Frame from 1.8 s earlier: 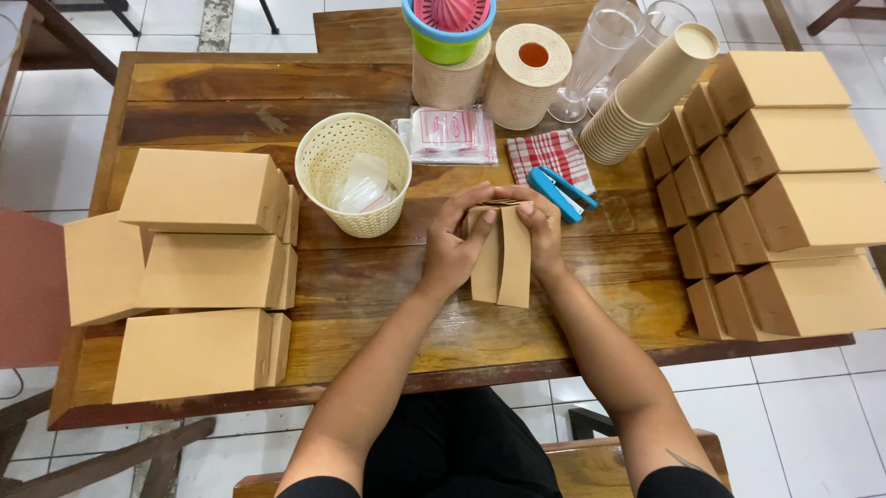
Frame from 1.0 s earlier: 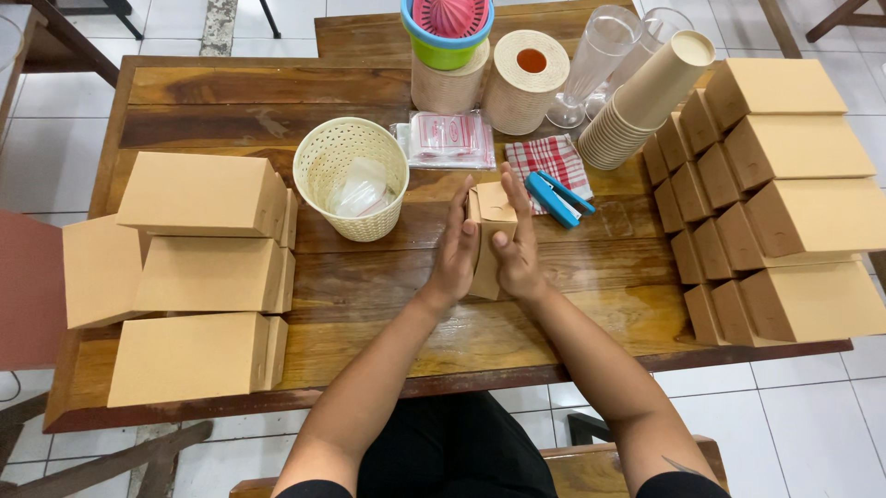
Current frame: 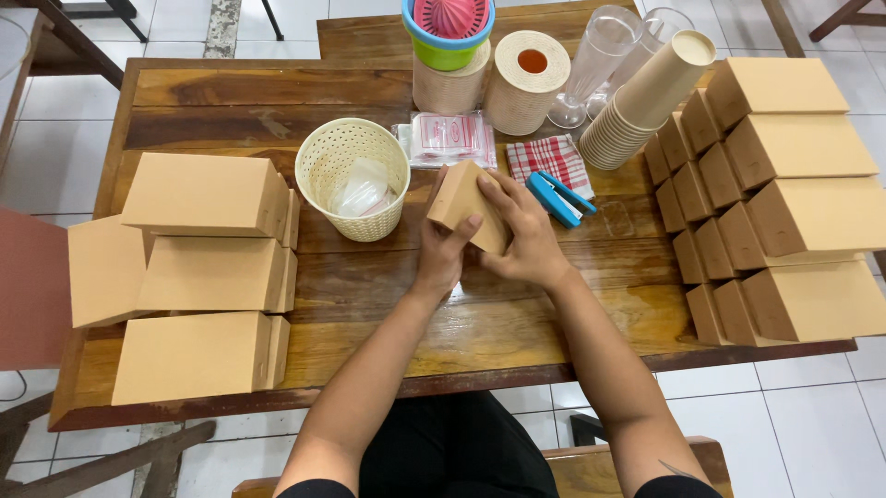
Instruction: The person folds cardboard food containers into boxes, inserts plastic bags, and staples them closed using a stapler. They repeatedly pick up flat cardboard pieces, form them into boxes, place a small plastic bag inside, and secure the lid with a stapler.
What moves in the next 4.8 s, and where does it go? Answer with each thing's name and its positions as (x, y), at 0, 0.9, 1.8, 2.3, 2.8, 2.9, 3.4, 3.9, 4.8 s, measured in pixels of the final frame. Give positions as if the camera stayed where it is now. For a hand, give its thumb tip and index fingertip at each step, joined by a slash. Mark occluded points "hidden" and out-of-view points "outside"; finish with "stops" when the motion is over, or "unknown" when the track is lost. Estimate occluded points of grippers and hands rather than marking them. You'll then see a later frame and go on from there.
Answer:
brown cardboard food box: (469, 209) (493, 304) (184, 285) (178, 276) (167, 273) stops
brown cardboard food box: (814, 300) (814, 300) (814, 300) (814, 300) (814, 300) (814, 300) (814, 300) (805, 302) (544, 326)
left hand: (479, 215)/(444, 168) (472, 347)/(429, 290) (140, 355)/(71, 322) (127, 322)/(57, 303) (351, 390)/(341, 363) (441, 384)/(436, 358) (716, 422)/(720, 347) (837, 422)/(794, 331) (514, 329)/(524, 293)
right hand: (471, 252)/(477, 178) (553, 274)/(533, 278) (251, 319)/(255, 278) (239, 317)/(244, 275) (430, 317)/(422, 338) (484, 336)/(466, 355) (783, 378)/(787, 375) (843, 342)/outside (560, 289)/(544, 246)

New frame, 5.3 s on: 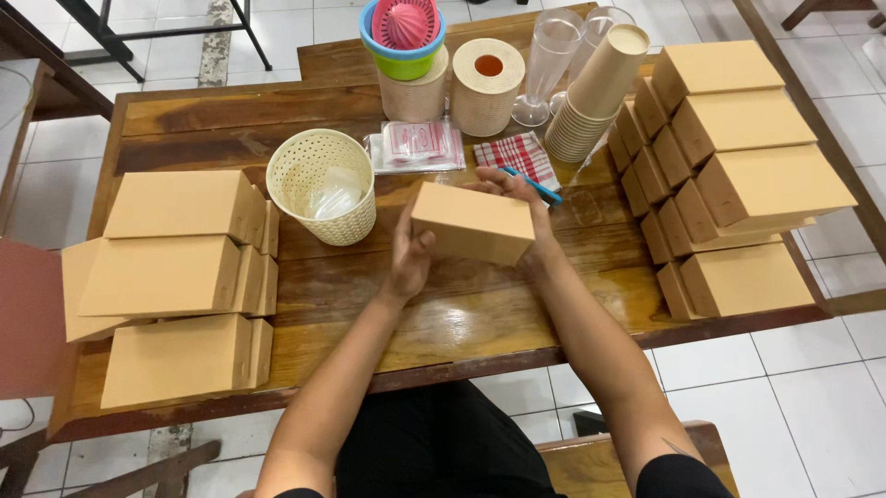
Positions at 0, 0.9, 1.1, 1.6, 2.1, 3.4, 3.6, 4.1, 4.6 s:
brown cardboard food box: (472, 224) (463, 212) (456, 211) (465, 205) (466, 228) (484, 213) (507, 219) (477, 257) (491, 264)
left hand: (433, 231)/(428, 189) (445, 223)/(407, 184) (455, 234)/(396, 184) (483, 262)/(468, 209) (420, 223)/(419, 188) (462, 255)/(426, 187) (470, 280)/(447, 193) (448, 250)/(423, 189) (451, 247)/(432, 188)
right hand: (520, 180)/(478, 167) (468, 219)/(470, 192) (469, 216)/(468, 189) (454, 255)/(466, 173) (459, 276)/(468, 199) (506, 190)/(523, 158) (540, 160)/(544, 146) (505, 180)/(510, 198) (504, 177)/(507, 194)

